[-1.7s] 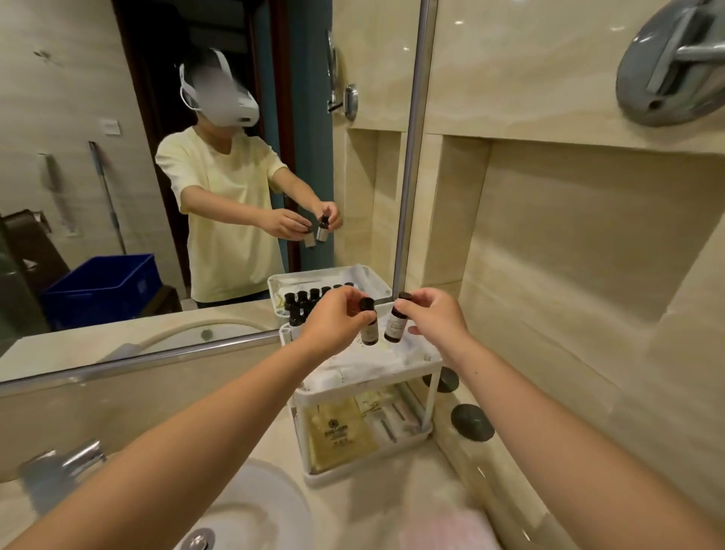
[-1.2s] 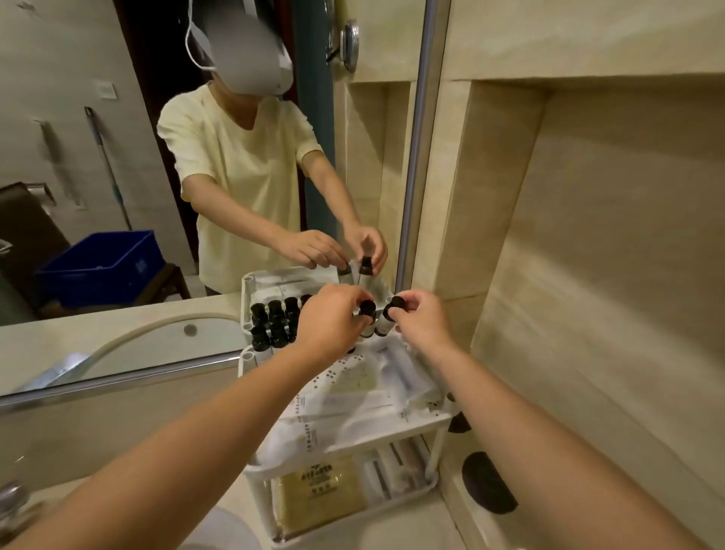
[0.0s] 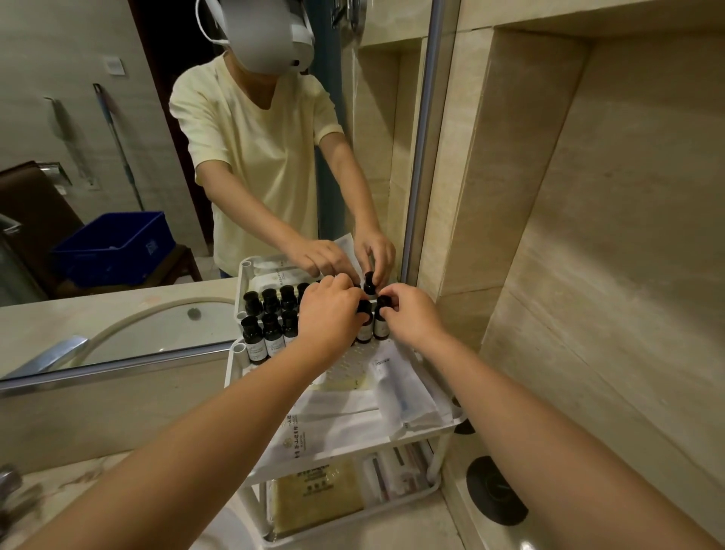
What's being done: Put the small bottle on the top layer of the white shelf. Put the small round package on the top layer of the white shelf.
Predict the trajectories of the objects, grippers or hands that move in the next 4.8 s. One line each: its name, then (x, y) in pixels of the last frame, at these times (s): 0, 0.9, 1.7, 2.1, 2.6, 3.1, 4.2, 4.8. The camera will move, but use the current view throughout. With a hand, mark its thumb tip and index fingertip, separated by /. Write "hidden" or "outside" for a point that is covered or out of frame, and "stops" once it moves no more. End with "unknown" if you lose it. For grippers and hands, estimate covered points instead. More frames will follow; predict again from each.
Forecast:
small dark bottle with white label: (364, 322) hidden outside hidden hidden hidden hidden hidden
small dark bottle with white label: (383, 319) hidden outside hidden hidden hidden hidden hidden
left hand: (370, 307)/(367, 289) (313, 340)/(312, 316) outside unknown
right hand: (380, 307)/(375, 295) (361, 317)/(353, 289) outside unknown

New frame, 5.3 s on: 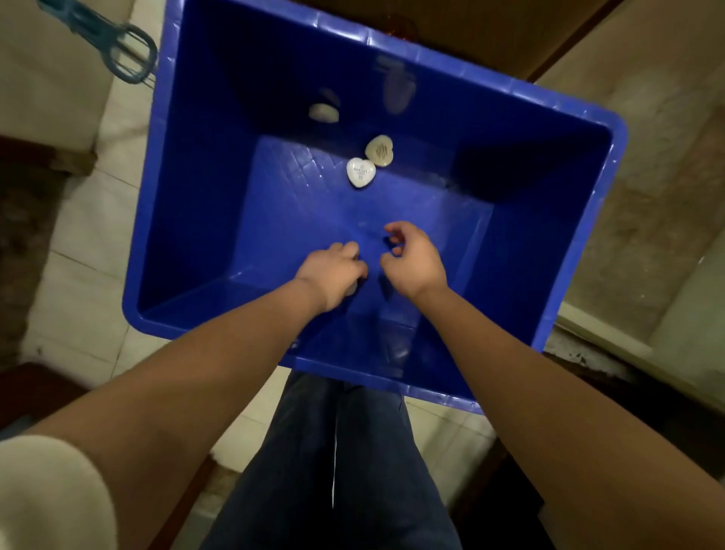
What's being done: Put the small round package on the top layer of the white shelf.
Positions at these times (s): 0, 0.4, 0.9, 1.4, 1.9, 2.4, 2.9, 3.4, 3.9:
small white rounded soap package: (351, 287) (341, 239) (329, 201) (318, 195) (313, 196) (295, 218) (280, 233) (463, 511) outside
small white rounded soap package: (360, 172) (360, 172) (358, 177) (361, 196) (350, 219) (348, 228) (356, 271) outside outside
left hand: (349, 281)/(361, 271) (352, 243)/(343, 228) (329, 192)/(323, 190) (316, 187)/(313, 179) (314, 188)/(312, 179) (293, 212)/(293, 204) (273, 220)/(274, 213) (475, 515)/(474, 477) outside
right hand: (388, 255)/(386, 230) (379, 207)/(381, 184) (361, 174)/(361, 163) (366, 194)/(369, 188) (352, 214)/(359, 181) (346, 234)/(341, 221) (329, 282)/(345, 267) outside outside

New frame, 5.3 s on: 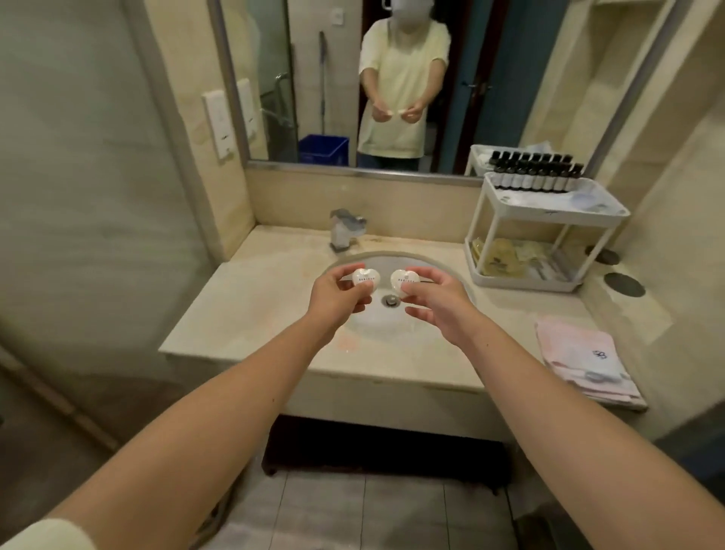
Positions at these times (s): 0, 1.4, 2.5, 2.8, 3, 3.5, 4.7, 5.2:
small white rounded soap package: (366, 279) (513, 168) (501, 188) (502, 186) (505, 183) hidden hidden hidden
small white rounded soap package: (404, 280) (546, 167) (519, 189) (518, 188) (523, 183) (532, 175) hidden hidden
left hand: (370, 284)/(362, 268) (518, 169)/(513, 159) (498, 178)/(496, 178) (499, 176)/(499, 176) (502, 173)/(503, 170) (460, 181)/(458, 171) (122, 490)/(114, 478) outside
right hand: (402, 286)/(405, 271) (542, 175)/(546, 164) (517, 187)/(517, 191) (520, 185)/(520, 187) (520, 182)/(519, 181) (488, 174)/(484, 165) (172, 438)/(152, 420) outside

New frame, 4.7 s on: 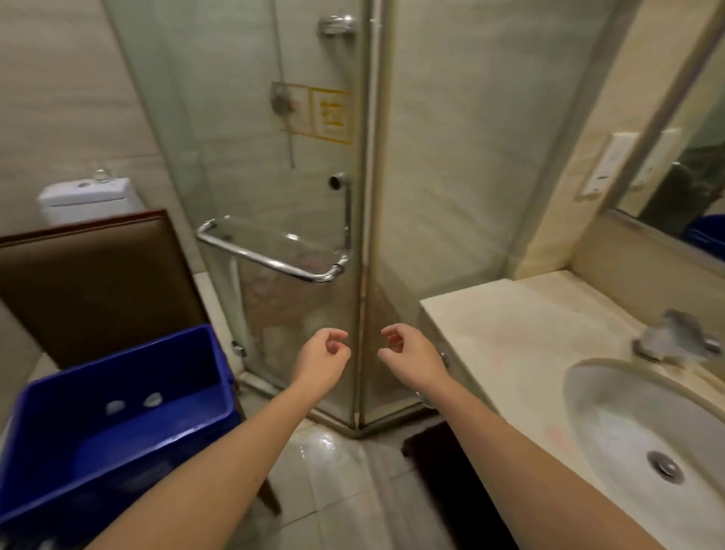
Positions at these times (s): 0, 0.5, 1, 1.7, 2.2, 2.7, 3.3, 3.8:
left hand: (344, 348)/(347, 339) (199, 368)/(197, 357) (117, 382)/(108, 376) (84, 385)/(79, 378) (79, 402)/(78, 398) (113, 412)/(105, 414) (117, 406)/(116, 409) (121, 416)/(112, 410)
right hand: (381, 349)/(382, 330) (232, 357)/(229, 340) (166, 354)/(157, 340) (139, 362)/(137, 354) (127, 386)/(137, 380) (142, 399)/(154, 394) (142, 401)/(154, 395) (144, 405)/(148, 401)

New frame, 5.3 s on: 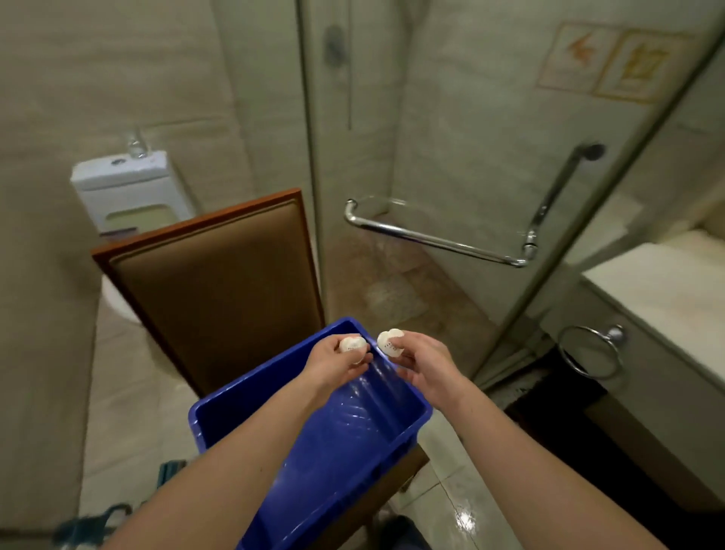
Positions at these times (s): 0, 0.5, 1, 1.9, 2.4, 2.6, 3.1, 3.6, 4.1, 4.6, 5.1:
small white rounded soap package: (352, 346) (505, 344) outside outside outside outside outside outside outside outside outside
small white rounded soap package: (391, 341) (561, 351) outside outside outside outside outside outside outside outside outside
left hand: (364, 353)/(361, 342) (514, 349)/(514, 327) outside outside outside outside outside outside outside outside outside
right hand: (391, 342)/(389, 335) (564, 350)/(571, 346) outside outside outside outside outside outside outside outside outside

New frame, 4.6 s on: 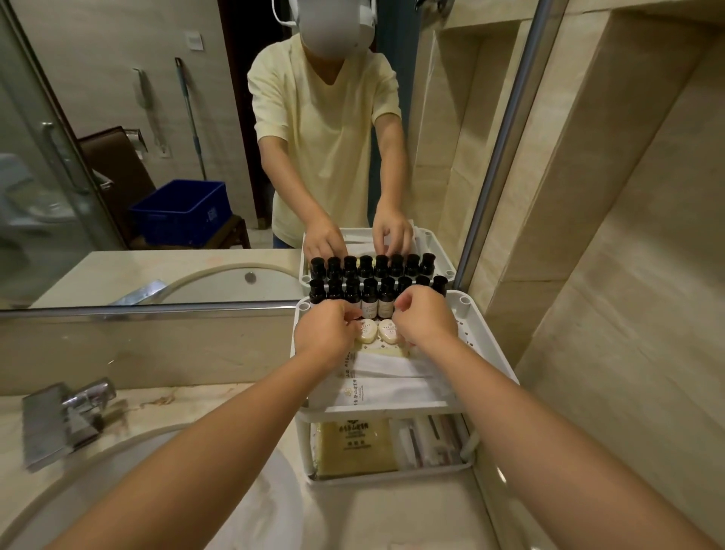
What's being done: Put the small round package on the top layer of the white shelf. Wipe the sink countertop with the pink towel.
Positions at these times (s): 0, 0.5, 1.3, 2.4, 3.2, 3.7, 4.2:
left hand: (356, 318)/(359, 308) (379, 368)/(377, 348) outside outside (340, 528)/(332, 530) outside outside
right hand: (406, 314)/(393, 308) (426, 378)/(416, 364) outside outside outside/(362, 512) outside outside

